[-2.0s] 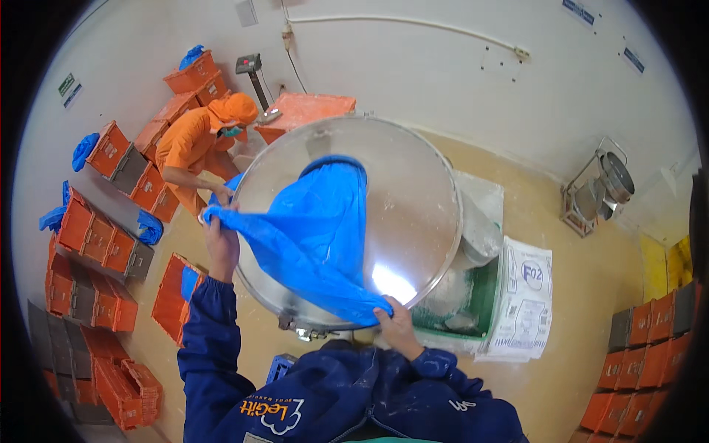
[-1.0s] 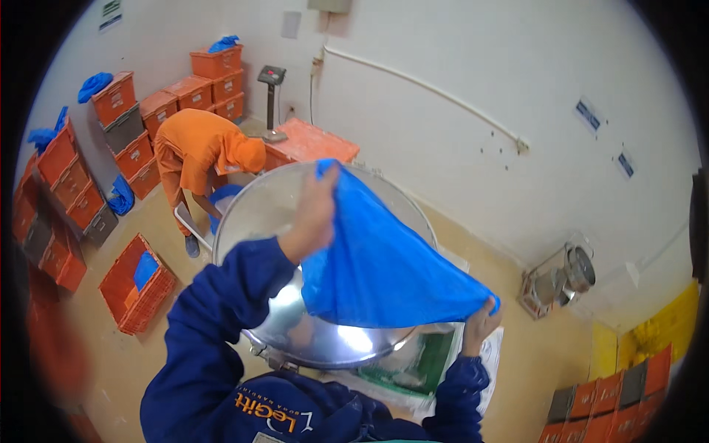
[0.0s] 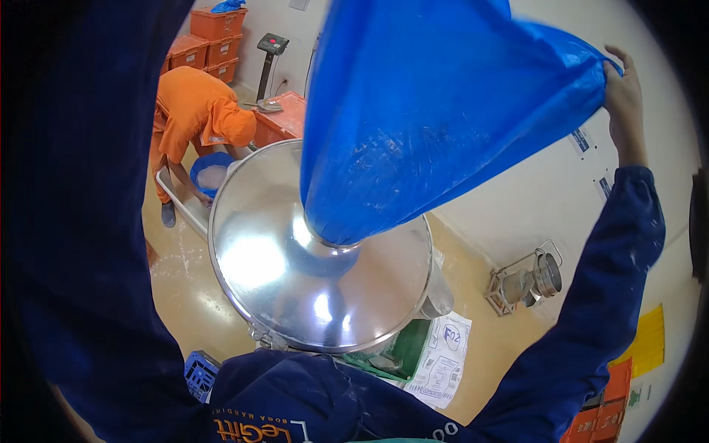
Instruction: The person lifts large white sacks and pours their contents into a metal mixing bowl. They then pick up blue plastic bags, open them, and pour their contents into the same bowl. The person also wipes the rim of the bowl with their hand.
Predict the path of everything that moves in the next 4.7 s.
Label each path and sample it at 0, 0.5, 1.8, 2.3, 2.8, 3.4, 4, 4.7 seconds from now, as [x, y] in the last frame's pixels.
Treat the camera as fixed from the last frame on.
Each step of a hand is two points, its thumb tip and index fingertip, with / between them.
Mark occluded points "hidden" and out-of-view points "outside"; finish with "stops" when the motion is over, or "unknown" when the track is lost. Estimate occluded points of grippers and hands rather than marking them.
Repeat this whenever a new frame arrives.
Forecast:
large blue plastic bag: [427, 111] [441, 138] [465, 119] [479, 141] [480, 151] [483, 197] [508, 394] [491, 362]
left hand: outside [371, 94]/[370, 59] [336, 245]/[314, 204] [336, 246]/[317, 208] [344, 229]/[330, 184] [397, 202]/[394, 185] [484, 309]/[488, 310] [442, 327]/[459, 310]
right hand: [603, 48]/[596, 47] [524, 14]/[542, 27] unknown

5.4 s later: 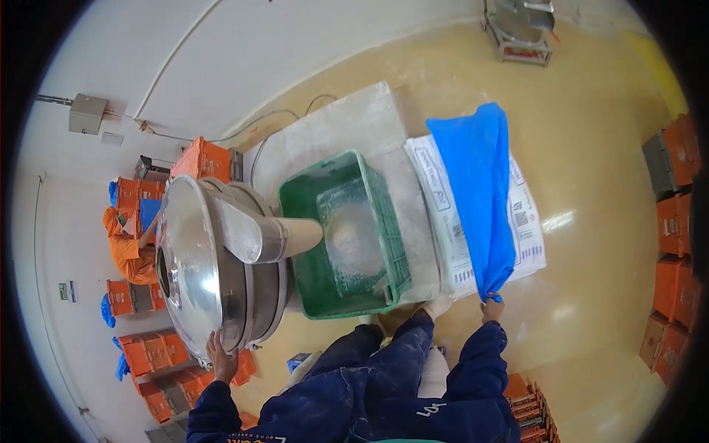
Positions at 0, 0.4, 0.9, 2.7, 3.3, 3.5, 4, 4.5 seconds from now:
large blue plastic bag: [482, 194] [484, 190] [496, 188] stops
left hand: [236, 354]/[218, 334] [224, 359]/[211, 349] [213, 343]/[198, 339] [184, 316]/[176, 303] [181, 306]/[173, 302] [168, 286]/[169, 280] [157, 273]/[162, 261] [198, 355]/[198, 349]
right hand: [486, 296]/[490, 291] [476, 302]/[493, 304] [288, 274]/[297, 255] [190, 321]/[179, 306] [191, 317]/[181, 299] [248, 331]/[251, 318] [229, 336]/[231, 324] [173, 353]/[172, 346]

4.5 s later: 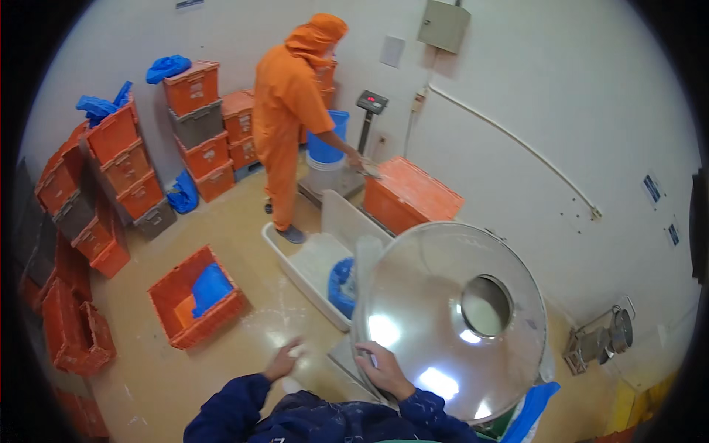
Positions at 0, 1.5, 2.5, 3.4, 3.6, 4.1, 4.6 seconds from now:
crumpled blue plastic bag: [111, 102] [111, 102] [106, 104] [94, 110] [77, 159] [81, 278] [64, 303]
left hand: [301, 358]/[301, 346] [111, 382]/[114, 380] [87, 261]/[90, 262] [105, 210]/[109, 212] [97, 199]/[104, 203] [72, 268]/[78, 271] [71, 293]/[68, 297]
right hand: [359, 361]/[359, 348] [131, 317]/[136, 315] [95, 119]/[98, 111] [78, 110]/[79, 107] [69, 175]/[71, 170] [68, 283]/[71, 280] [58, 299]/[57, 300]

